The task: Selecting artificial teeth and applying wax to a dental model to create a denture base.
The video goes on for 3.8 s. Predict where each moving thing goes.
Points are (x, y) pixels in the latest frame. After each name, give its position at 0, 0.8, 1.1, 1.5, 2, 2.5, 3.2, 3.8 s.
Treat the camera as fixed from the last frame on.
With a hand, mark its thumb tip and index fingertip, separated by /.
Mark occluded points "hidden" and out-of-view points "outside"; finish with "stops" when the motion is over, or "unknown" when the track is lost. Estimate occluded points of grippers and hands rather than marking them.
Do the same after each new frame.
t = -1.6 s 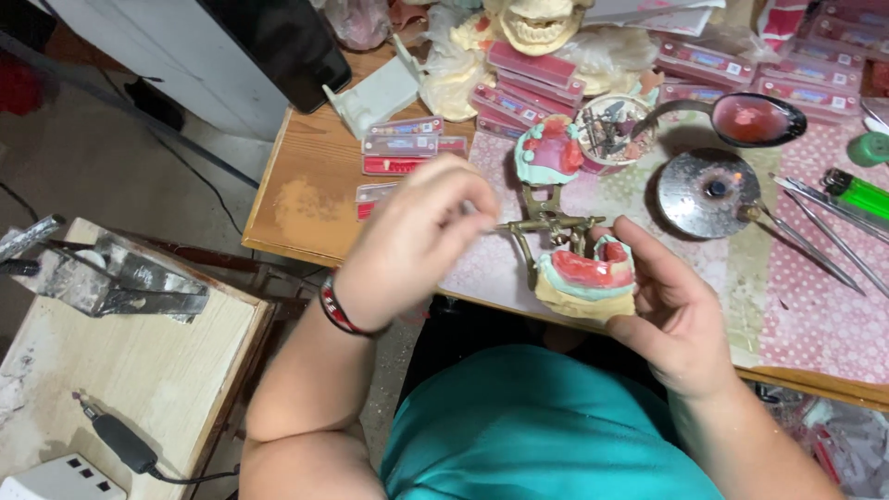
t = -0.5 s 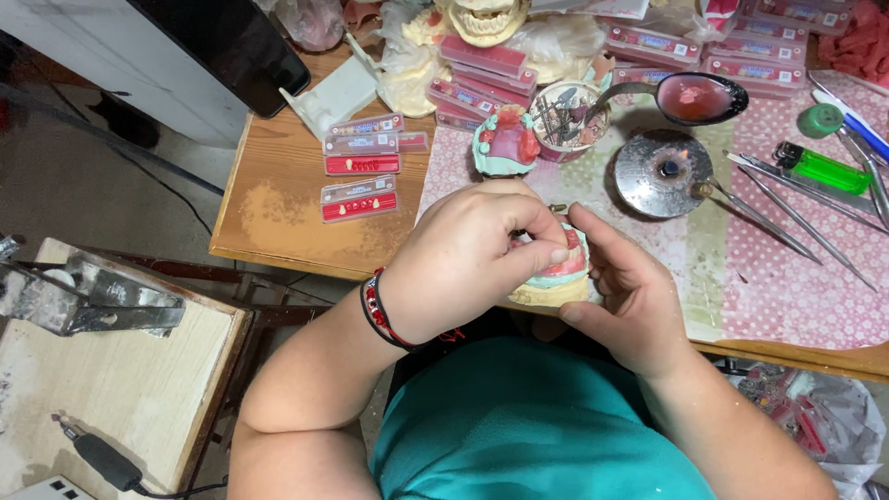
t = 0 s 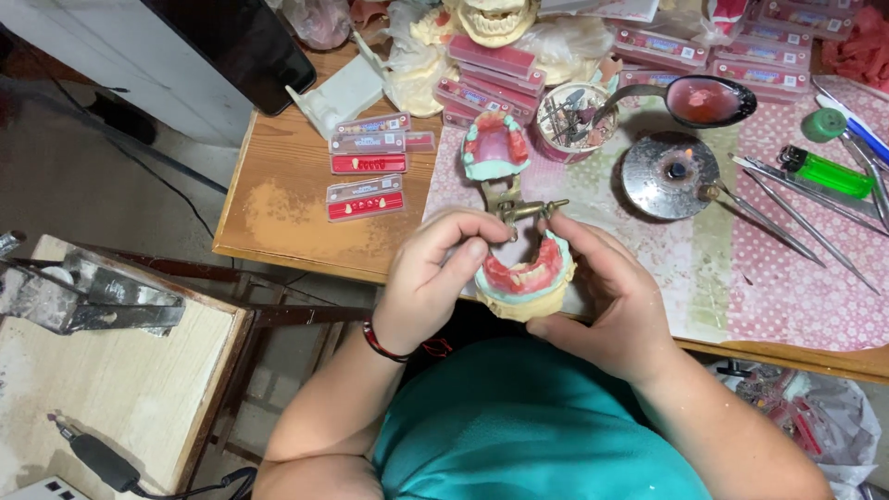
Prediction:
left hand: (483, 242)/(502, 236) (505, 285)/(516, 241) (536, 310)/(522, 242) (536, 299)/(527, 247) (533, 293)/(527, 248) stops
right hand: (530, 325)/(555, 224) (540, 304)/(584, 246) (538, 287)/(532, 282) (538, 281)/(531, 272) (541, 276)/(529, 269) (538, 277)/(525, 270) (543, 276)/(529, 269) (534, 283)/(526, 269)

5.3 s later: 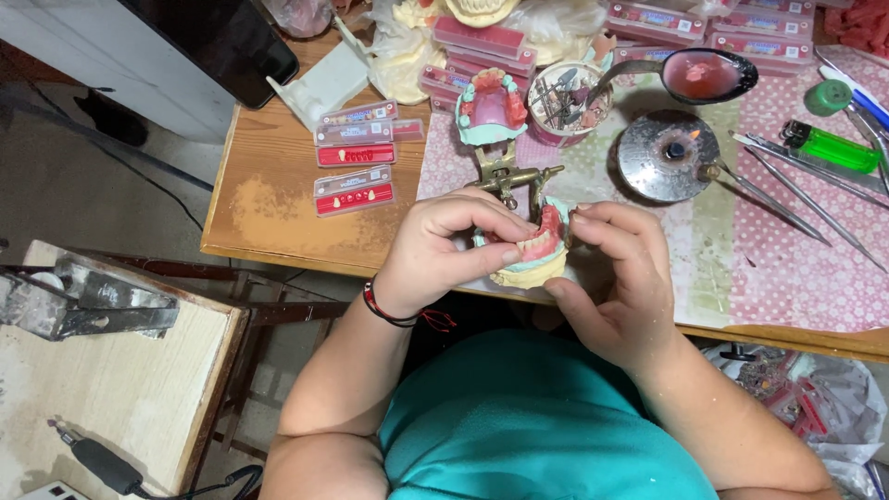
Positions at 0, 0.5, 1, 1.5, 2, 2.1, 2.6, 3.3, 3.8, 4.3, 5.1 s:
left hand: (526, 258)/(524, 240) (527, 254)/(522, 240) (529, 253)/(523, 241) (530, 249)/(525, 243) (515, 245)/(518, 241) (516, 245)/(519, 241) (519, 240)/(521, 244) (523, 247)/(518, 241) (525, 246)/(518, 242) (490, 236)/(488, 206) (455, 115)/(471, 76)
right hand: (550, 281)/(580, 220) (550, 280)/(580, 219) (548, 282)/(581, 220) (550, 280)/(583, 218) (546, 280)/(584, 212) (546, 282)/(584, 214) (545, 279)/(583, 213) (546, 280)/(581, 216) (546, 282)/(584, 216) (532, 297)/(578, 192) (525, 293)/(579, 176)

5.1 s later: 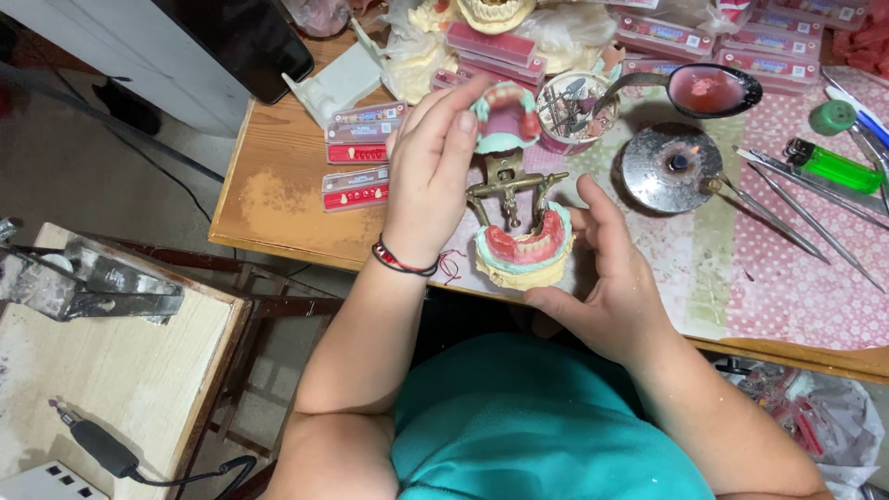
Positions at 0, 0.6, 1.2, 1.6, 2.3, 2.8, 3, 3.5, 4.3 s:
brass articulator with dental models: (514, 192) (523, 231) (528, 239) (529, 239) (540, 231) (536, 220) (538, 218) (534, 221) (500, 211)
metal wax knife: (775, 219) (775, 219) (775, 219) (775, 219) (775, 219) (775, 219) (775, 219) (774, 226) (806, 247)
left hand: (467, 118)/(485, 81) (492, 216)/(502, 200) (500, 231)/(513, 219) (500, 231)/(513, 219) (499, 229)/(511, 209) (482, 214)/(482, 184) (485, 212)/(480, 174) (474, 220)/(474, 149) (459, 194)/(421, 122)
right hand: (527, 296)/(585, 183) (529, 308)/(586, 188) (532, 314)/(579, 203) (530, 314)/(573, 205) (564, 290)/(597, 194) (588, 267)/(592, 196) (593, 265)/(598, 193) (779, 235)/(783, 233) (770, 224)/(783, 205)

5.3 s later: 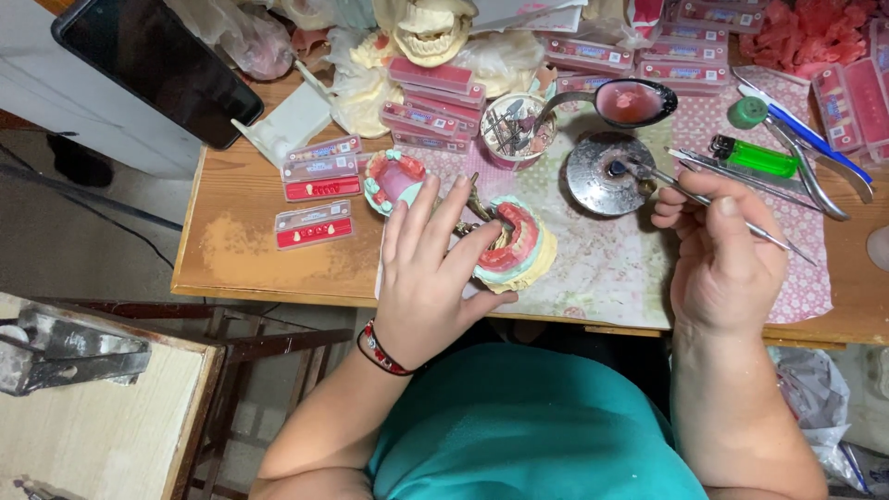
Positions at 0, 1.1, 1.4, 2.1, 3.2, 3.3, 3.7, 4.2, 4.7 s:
brass articulator with dental models: (479, 222) (502, 207) stops
metal wax knife: (722, 211) (737, 137) (737, 158) (645, 221) (740, 134) (714, 167) (637, 207) (639, 211) (648, 216)
left hand: (520, 293)/(497, 232) (547, 247)/(505, 194) (547, 255)/(500, 204) (549, 259)/(503, 206) stops
right hand: (720, 197)/(692, 182) (747, 122)/(731, 126) (759, 150)/(733, 149) (668, 225)/(652, 213) (768, 123)/(745, 124) (750, 156)/(723, 155) (667, 203)/(645, 200) (665, 213)/(650, 204) (672, 219)/(655, 205)

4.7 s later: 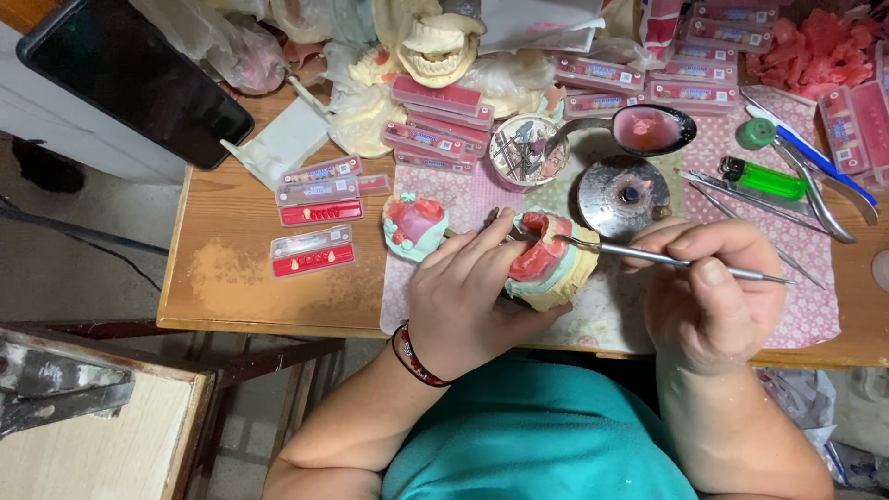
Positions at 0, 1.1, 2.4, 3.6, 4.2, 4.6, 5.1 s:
brass articulator with dental models: (518, 249) (520, 253) (536, 254) (546, 253) stops
metal wax knife: (674, 261) (710, 289) (777, 199) (723, 247) (684, 328) (673, 330) (664, 331)
left hand: (566, 301)/(523, 250) (567, 305)/(525, 257) (576, 309)/(532, 260) (579, 300)/(553, 243) stops
right hand: (702, 268)/(681, 249) (710, 289)/(695, 282) (798, 195)/(773, 182) (689, 226)/(703, 218) (626, 303)/(666, 320) (613, 300)/(650, 324) (610, 303)/(642, 325)

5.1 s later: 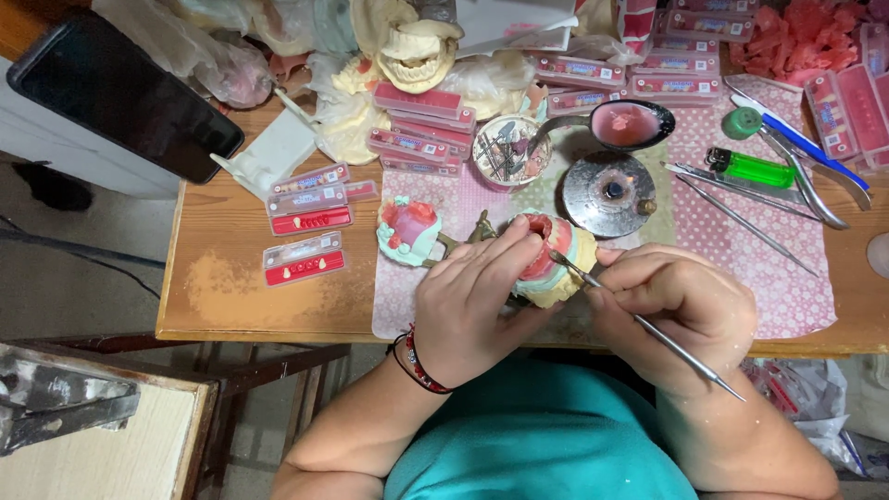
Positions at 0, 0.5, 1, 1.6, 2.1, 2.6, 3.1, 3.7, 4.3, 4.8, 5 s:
brass articulator with dental models: (532, 253) (531, 252) (530, 251) (531, 250) (529, 251) (524, 258) (491, 253) (491, 249) (515, 263) stops
metal wax knife: (645, 324) (633, 323) (621, 327) (614, 328) (614, 329) (660, 290) (562, 282) (649, 189) (718, 116) (813, 150) (858, 166)
left hand: (558, 295)/(538, 243) (554, 294)/(535, 242) (549, 292)/(534, 242) (550, 288)/(531, 239) (548, 292)/(533, 240) (564, 299)/(528, 255) (556, 305)/(525, 252) (537, 302)/(519, 259) (566, 308)/(515, 262) stops
right hand: (591, 297)/(623, 318) (581, 295)/(619, 317) (575, 298)/(587, 309) (569, 307)/(604, 320) (566, 310)/(596, 323) (600, 292)/(601, 262) (513, 335)/(539, 277) (508, 345)/(517, 271) (667, 108)/(713, 71) (730, 51)/(726, 41) (776, 136)/(767, 114)

